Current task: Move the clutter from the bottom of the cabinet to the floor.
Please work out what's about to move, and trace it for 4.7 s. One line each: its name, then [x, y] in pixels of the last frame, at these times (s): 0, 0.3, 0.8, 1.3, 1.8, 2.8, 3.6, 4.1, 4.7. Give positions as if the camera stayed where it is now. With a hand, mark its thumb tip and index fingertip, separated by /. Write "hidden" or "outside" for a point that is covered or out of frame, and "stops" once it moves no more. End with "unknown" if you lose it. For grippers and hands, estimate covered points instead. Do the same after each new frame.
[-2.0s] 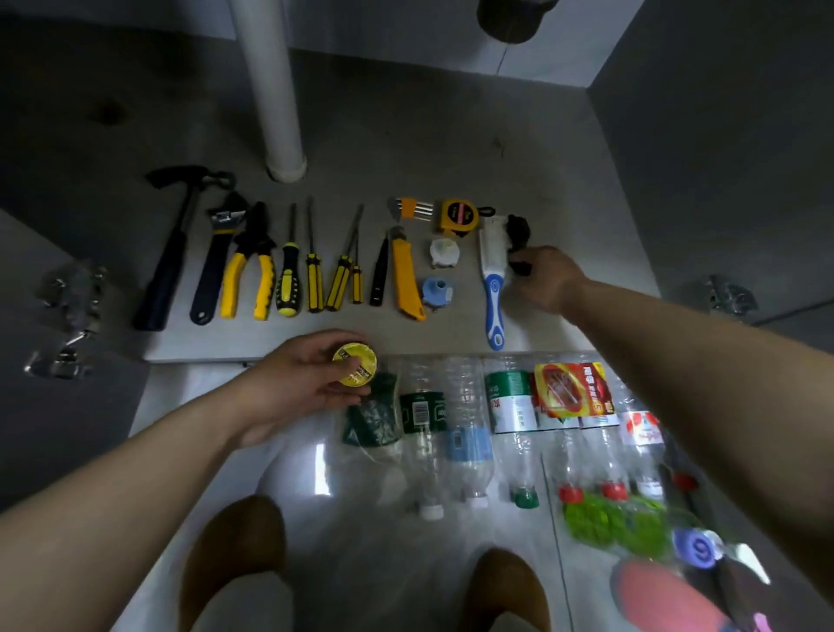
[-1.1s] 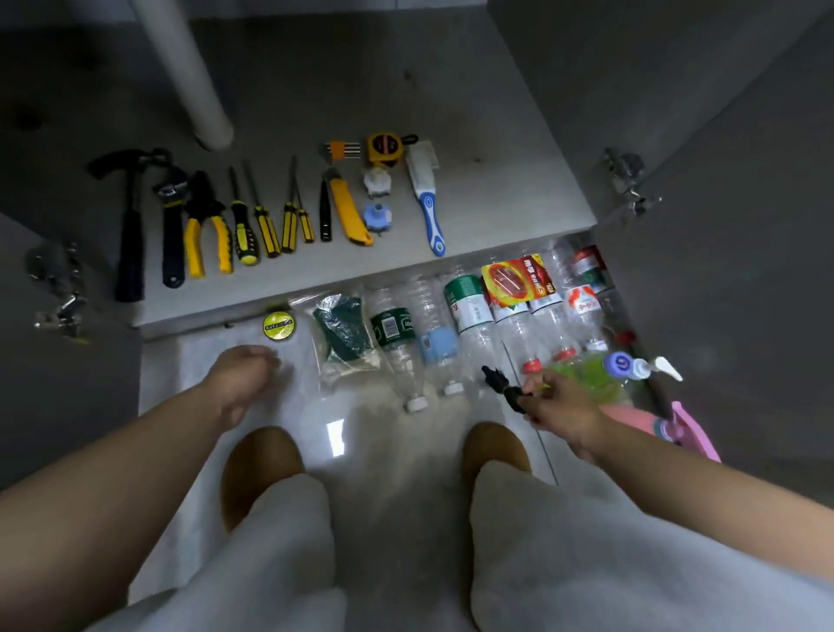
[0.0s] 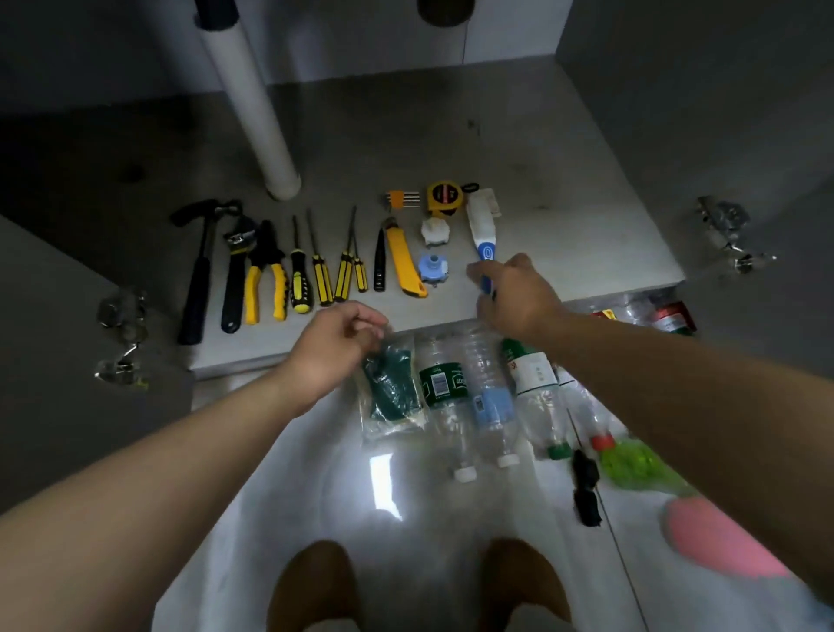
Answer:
blue and white scrub brush: [485, 241] [494, 261] [349, 322] [270, 410] [262, 413] [224, 406] stops
blue plastic tap connector: [433, 268] [433, 268] [433, 268] [444, 281] [413, 457] [426, 475] stops
white plastic tap connector: [435, 231] [435, 231] [435, 231] [435, 231] [435, 231] [430, 234] [335, 377] [314, 428] [319, 412]
yellow tape measure: [444, 197] [444, 197] [444, 197] [444, 197] [444, 197] [444, 197] [444, 197] [437, 199] [447, 255]
left hand: [373, 328]/[387, 323] [386, 334]/[400, 324] [371, 332]/[378, 335] [279, 428]/[282, 415] [266, 437]/[267, 412] [361, 331]/[369, 317] [357, 383]/[344, 357] [325, 439]/[322, 414] [313, 431]/[316, 402]
right hand: [482, 294]/[473, 268] [485, 307]/[496, 289] [439, 323]/[437, 308] [449, 277]/[449, 268] [419, 455]/[410, 452] [434, 251]/[424, 220] [411, 256]/[404, 253] [440, 252]/[429, 194] [443, 273]/[448, 232]

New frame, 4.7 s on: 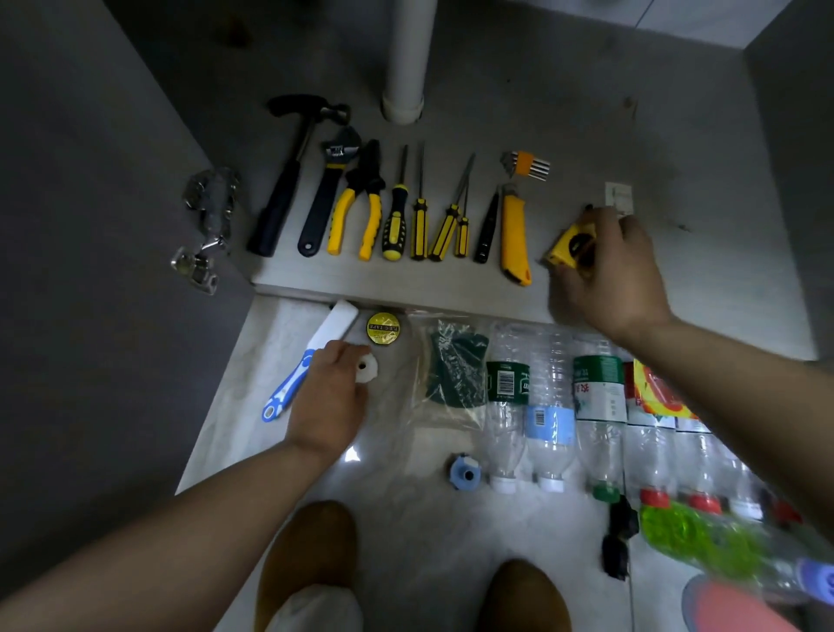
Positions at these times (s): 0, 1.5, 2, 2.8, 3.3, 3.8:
yellow tape measure: [573, 248] [370, 423] stops
hex key set in orange holder: [526, 164] [532, 168] [557, 219] [390, 359] [334, 410] hidden
yellow utility knife: [515, 236] [515, 236] [515, 236] [515, 236] [508, 226] [478, 289]
left hand: [357, 387]/[369, 358] [370, 417]/[383, 397] [363, 403]/[379, 390] [377, 357]/[381, 362] [328, 399]/[332, 396] [417, 352]/[423, 353]
right hand: [562, 267]/[585, 223] [535, 205]/[547, 192] [568, 241]/[585, 216] [454, 342]/[444, 324] [496, 260]/[500, 229] [483, 337]/[500, 319]

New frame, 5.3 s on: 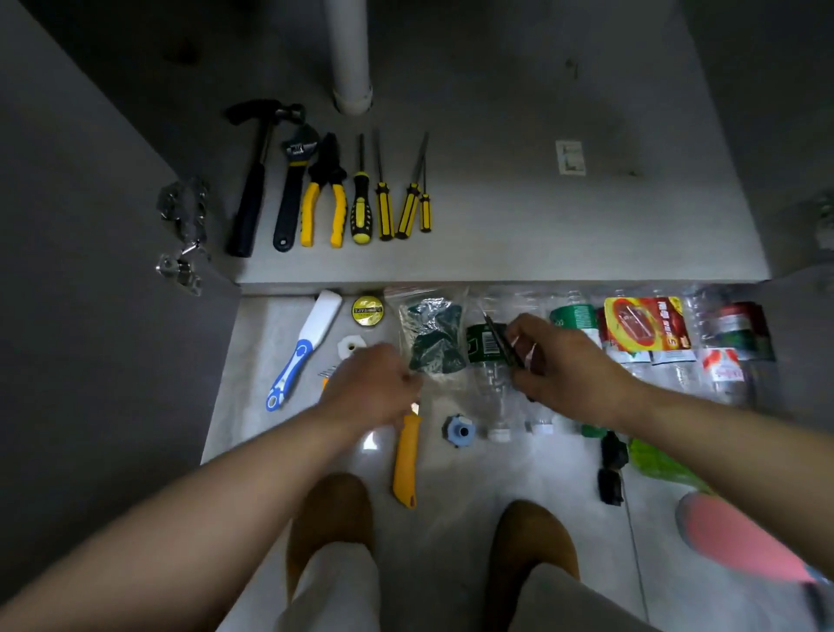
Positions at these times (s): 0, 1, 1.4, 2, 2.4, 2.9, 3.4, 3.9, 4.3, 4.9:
black voltage tester pen: [503, 343] [538, 446] [547, 449] [563, 454] stops
small yellow screwdriver: [425, 198] [477, 229] [522, 351] [556, 475] [548, 471] [567, 467] stops
yellow Phillips screwdriver: [412, 192] [412, 192] [412, 192] [419, 185] [429, 212] [521, 347] [522, 434] [549, 485] hidden hidden
yellow flathead screwdriver: [382, 190] [382, 190] [382, 190] [382, 190] [382, 190] [382, 190] [388, 189] [412, 208] [481, 331] [539, 449]
screwdriver with black and yellow grip: [361, 194] [361, 194] [361, 194] [361, 194] [361, 194] [361, 194] [361, 194] [361, 194] [361, 194] [382, 183]
left hand: [417, 370]/[397, 391] [461, 263]/[463, 241] [490, 390]/[498, 371] [421, 204]/[410, 191] [422, 234]/[423, 217] [507, 381]/[514, 360] [399, 231]/[393, 210] [411, 226]/[409, 224] [467, 374]/[469, 339] [408, 222]/[396, 209]
right hand: [513, 378]/[511, 356] [550, 445]/[550, 449] [498, 351]/[491, 360] [569, 499]/[551, 471] [566, 479]/[554, 458] [526, 359]/[521, 356] [529, 456]/[536, 445] [570, 488]/[559, 471] [503, 380]/[491, 380] [540, 472]/[549, 470]

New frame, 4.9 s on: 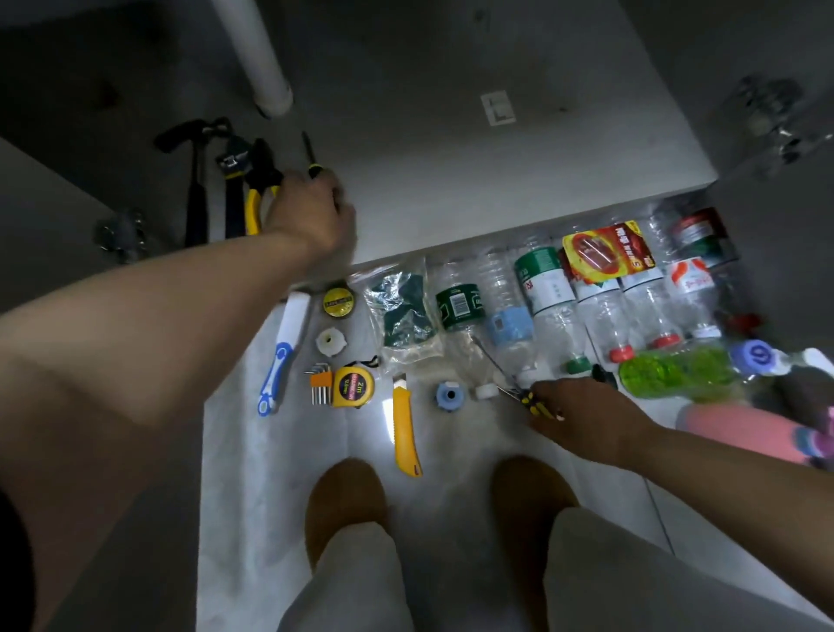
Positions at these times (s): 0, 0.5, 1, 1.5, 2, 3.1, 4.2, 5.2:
yellow flathead screwdriver: [524, 395] [547, 431] [530, 433] stops
screwdriver with black and yellow grip: [317, 173] [351, 348] [330, 466] [282, 429] stops
claw hammer: [197, 186] [197, 186] [197, 186] [197, 186] [199, 177] [421, 245] [516, 459] [471, 433]
adjustable wrench: [235, 193] [235, 193] [235, 193] [235, 193] [235, 193] [232, 184] [358, 402] [349, 413]
left hand: [348, 204]/[336, 195] [336, 376]/[343, 354] [297, 484]/[325, 465] [278, 331]/[294, 310] [208, 215]/[191, 210] [237, 218]/[209, 210] [354, 414]/[353, 436] [340, 436]/[334, 429]
right hand: [526, 414]/[536, 411] [558, 442]/[556, 429] [535, 421]/[546, 425] [453, 363]/[439, 368] [374, 282]/[356, 296] [400, 225]/[385, 229] [527, 470]/[490, 453] [487, 447]/[462, 435]

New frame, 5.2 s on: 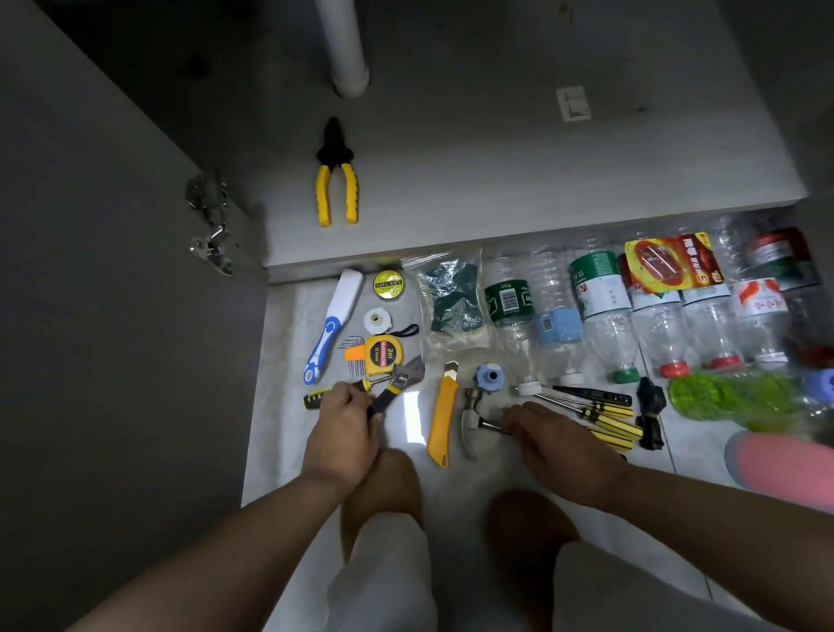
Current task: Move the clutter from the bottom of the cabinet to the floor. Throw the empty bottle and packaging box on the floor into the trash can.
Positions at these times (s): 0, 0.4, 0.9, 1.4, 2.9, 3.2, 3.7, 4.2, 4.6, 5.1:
claw hammer: [508, 429] [501, 429] [536, 439] stops
adjustable wrench: [390, 392] [385, 417] stops
yellow-handled pliers: [336, 171] [336, 171] [336, 171] [340, 172] [327, 363] [322, 358] hidden hidden hidden hidden
red and yellow battery packaging: [672, 262] [672, 262] [672, 262] [672, 262] [672, 262] [672, 262] [672, 262] [659, 257] [629, 252] [531, 214]
left hand: [379, 413]/[374, 406] [344, 416]/[356, 374] [354, 328]/[354, 315] [359, 194]/[321, 178] [334, 396]/[313, 357] [411, 343]/[398, 311] [659, 280]/[651, 260] [549, 281]/[558, 278] [598, 242]/[561, 239] [527, 198]/[525, 201]
right hand: [525, 444]/[500, 429] [528, 436]/[508, 426] [500, 405]/[490, 408] [446, 256]/[426, 257] [506, 387]/[493, 393] [618, 398]/[599, 384] [751, 359]/[737, 347] [638, 275]/[672, 242] [629, 262]/[653, 222] [556, 250]/[578, 204]

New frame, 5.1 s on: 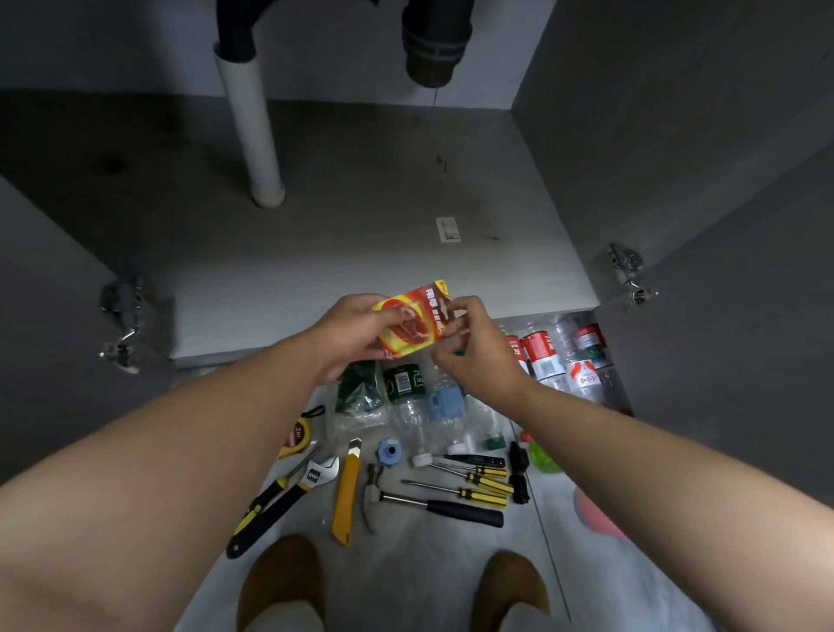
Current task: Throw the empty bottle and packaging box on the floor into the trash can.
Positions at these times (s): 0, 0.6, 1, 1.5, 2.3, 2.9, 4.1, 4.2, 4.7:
red and yellow battery packaging: [413, 319] [380, 308] [459, 296] [740, 409] outside outside outside stops
empty bottle with blue label: [446, 400] [439, 389] [527, 389] outside outside outside outside stops
left hand: [407, 312]/[407, 312] [367, 299]/[368, 304] [467, 289]/[463, 296] outside outside outside outside outside [607, 431]/[601, 437]
right hand: [431, 350]/[444, 316] [435, 412]/[460, 386] [512, 394]/[537, 384] outside outside outside outside outside outside/[796, 622]

